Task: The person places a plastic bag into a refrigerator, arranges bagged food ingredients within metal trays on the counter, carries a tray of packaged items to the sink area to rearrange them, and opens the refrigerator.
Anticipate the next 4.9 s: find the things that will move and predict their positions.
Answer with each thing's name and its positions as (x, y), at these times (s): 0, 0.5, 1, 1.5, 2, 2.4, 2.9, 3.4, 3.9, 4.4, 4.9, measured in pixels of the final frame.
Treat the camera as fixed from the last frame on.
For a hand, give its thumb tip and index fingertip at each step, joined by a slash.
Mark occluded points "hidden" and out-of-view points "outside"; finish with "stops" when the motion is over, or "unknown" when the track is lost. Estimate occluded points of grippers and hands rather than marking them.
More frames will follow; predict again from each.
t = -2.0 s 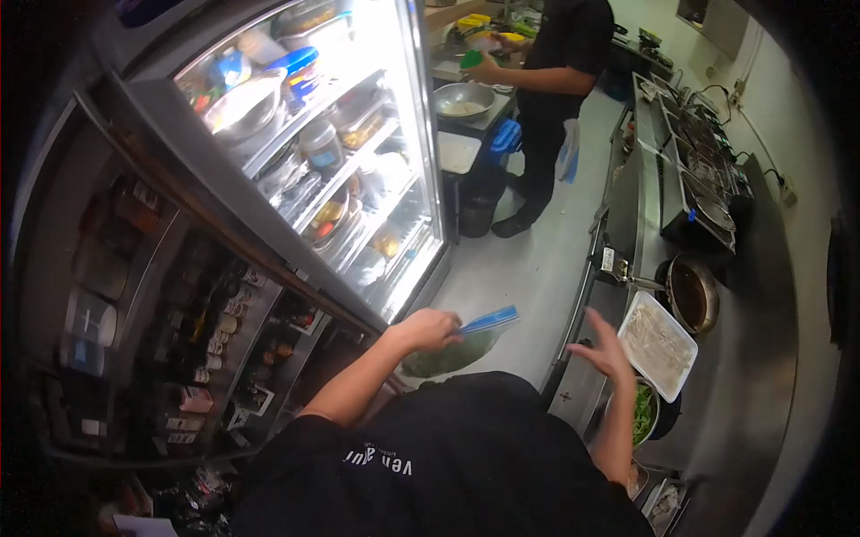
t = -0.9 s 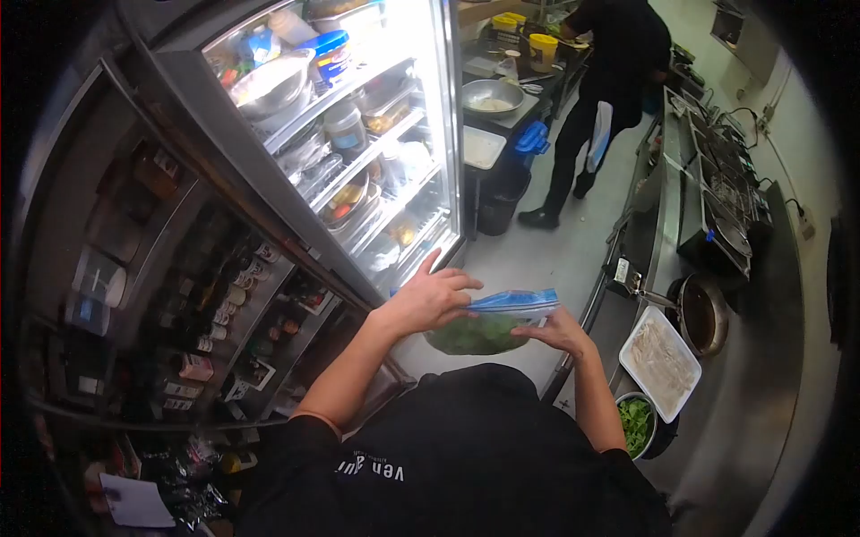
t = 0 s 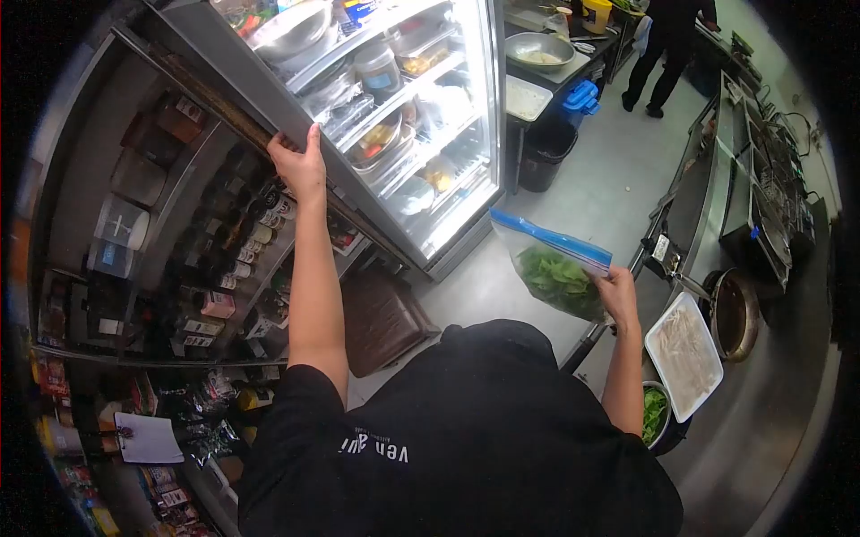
zip bag of leafy greens: (554, 271) (572, 284) (565, 284) (587, 300) (607, 326) (597, 318) (555, 284) (473, 158) (468, 141) (463, 150) (461, 155)
glass refrigerator door: (390, 107) (397, 108) (426, 121) (565, 78) (602, 113) (596, 161) (599, 195) stops
left hand: (318, 126)/(285, 132) (325, 125)/(291, 137) (424, 184)/(372, 171) (575, 203)/(538, 157) (651, 211)/(627, 148) (636, 219)/(640, 173) (503, 307)/(501, 279) (447, 187)/(469, 200) (440, 172)/(447, 175) stops
right hand: (592, 272)/(591, 268) (606, 285)/(604, 281) (605, 278)/(605, 275) (611, 296)/(619, 296) (633, 327)/(639, 322) (620, 331)/(619, 331) (573, 297)/(579, 305) (487, 173)/(481, 172) (446, 161)/(444, 158) (424, 169)/(426, 169) (497, 213)/(499, 214)

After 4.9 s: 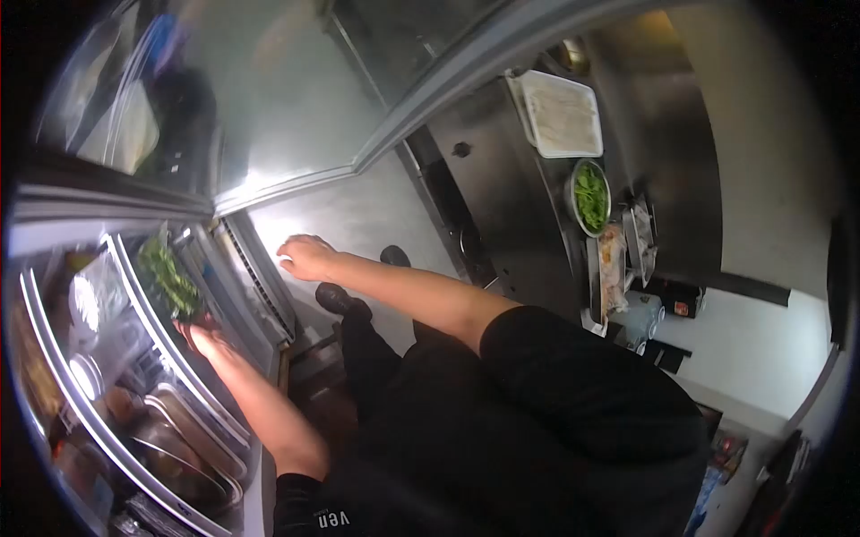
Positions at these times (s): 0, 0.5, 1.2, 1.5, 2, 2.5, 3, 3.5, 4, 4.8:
glass refrigerator door: (269, 94) (269, 94) (137, 36) (86, 223) (74, 322) (149, 417) (119, 420) stops
yellow tub with green lid: hidden hidden hidden hidden outside outside outside outside outside (776, 321)
left hand: (179, 313)/(187, 312) (215, 303)/(197, 324) (469, 292)/(417, 293) (502, 334)/(451, 370) (506, 500)/outside outside outside outside outside (774, 360)/(788, 405)
right hand: (283, 264)/(281, 257) (551, 105)/(528, 98) (606, 210)/(582, 140) (583, 371)/(563, 347) outside outside outside outside outside (709, 376)/(701, 325)

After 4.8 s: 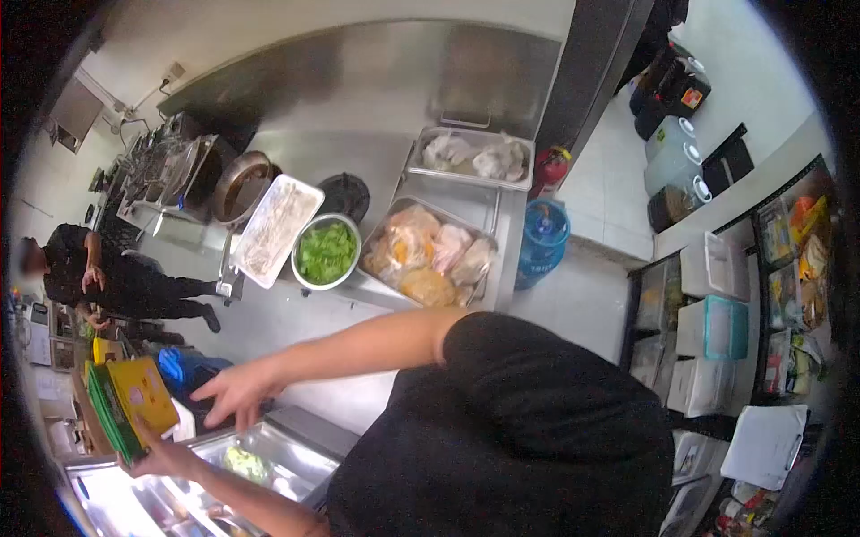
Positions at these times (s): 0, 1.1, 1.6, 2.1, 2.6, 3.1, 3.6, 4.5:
yellow tub with green lid: (132, 403) (89, 315) (77, 347) hidden hidden hidden hidden hidden
left hand: (134, 416)/(122, 444) (91, 320)/(71, 349) (286, 372)/(251, 356) (303, 415)/(275, 404) (330, 470)/(304, 473) (376, 506)/(350, 515) (389, 478)/(368, 476) (479, 372)/(443, 378)
right hand: (212, 424)/(198, 392) (389, 307)/(381, 303) (463, 308)/(454, 308) (494, 282)/(497, 280) (508, 183)/(508, 183) (512, 188)/(521, 179) (590, 240)/(592, 232) (593, 206)/(589, 207)

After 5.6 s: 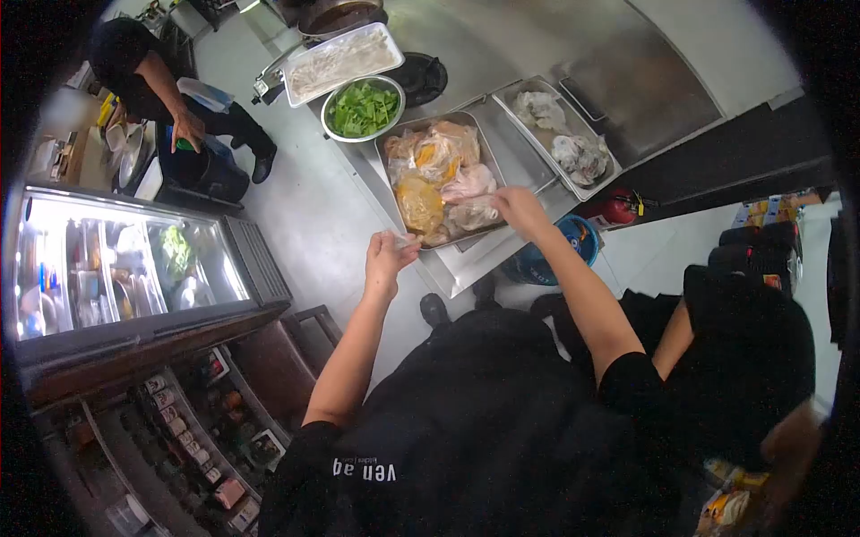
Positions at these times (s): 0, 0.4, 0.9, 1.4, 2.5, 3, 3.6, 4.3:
bag of light brown meat: (457, 137) (457, 137) (457, 137) (457, 137) (457, 137) (457, 137) (457, 137) (436, 133)
left hand: (388, 230)/(397, 234) (436, 251)/(425, 237) (433, 246)/(426, 239) (425, 253)/(423, 241) (432, 252)/(435, 235) (414, 236)/(416, 227) (423, 242)/(424, 229) (430, 244)/(430, 236)
right hand: (493, 204)/(499, 203) (494, 178)/(498, 182) (509, 176)/(509, 180) (483, 214)/(482, 211) (422, 114)/(425, 114) (482, 150)/(481, 152) (445, 180)/(447, 181) (416, 119)/(422, 118)

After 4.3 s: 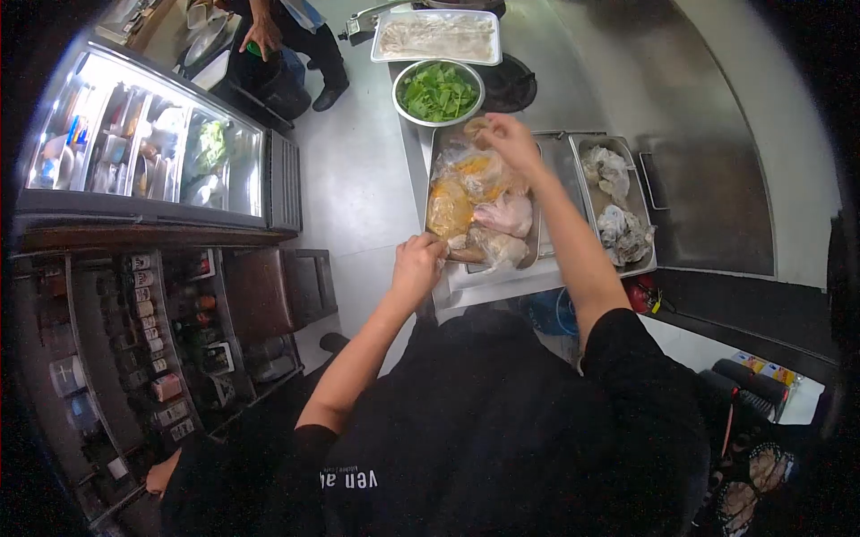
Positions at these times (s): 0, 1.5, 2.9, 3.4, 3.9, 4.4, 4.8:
bag of light brown meat: (497, 150) (512, 151) hidden hidden (515, 161) stops
right hand: (483, 130)/(489, 131) (521, 140)/(524, 132) (478, 160)/(478, 141) (474, 198)/(474, 175) (521, 199)/(522, 187) (532, 192)/(525, 176) (526, 179)/(526, 176)

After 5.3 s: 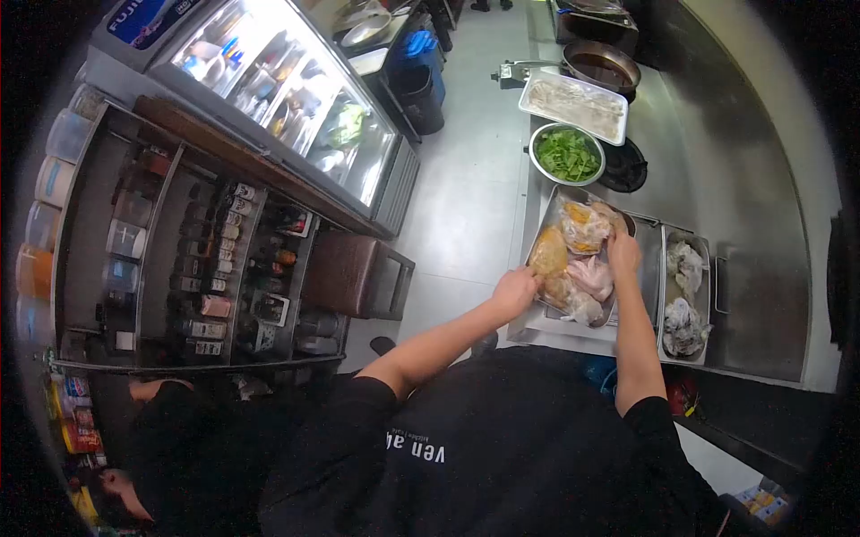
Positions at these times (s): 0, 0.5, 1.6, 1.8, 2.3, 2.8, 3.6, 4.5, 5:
left hand: (534, 289)/(534, 286) (534, 290)/(537, 285) (537, 289)/(539, 285) (537, 290)/(539, 286) (535, 288)/(538, 285) (531, 272)/(540, 254) (541, 257)/(551, 245) (546, 240)/(548, 236) (553, 298)/(581, 278)
right hand: (611, 233)/(616, 237) (612, 248)/(614, 253) (605, 287)/(608, 267) (603, 291)/(608, 266) (590, 309)/(597, 306) (578, 329)/(586, 314) (582, 330)/(588, 315) stops

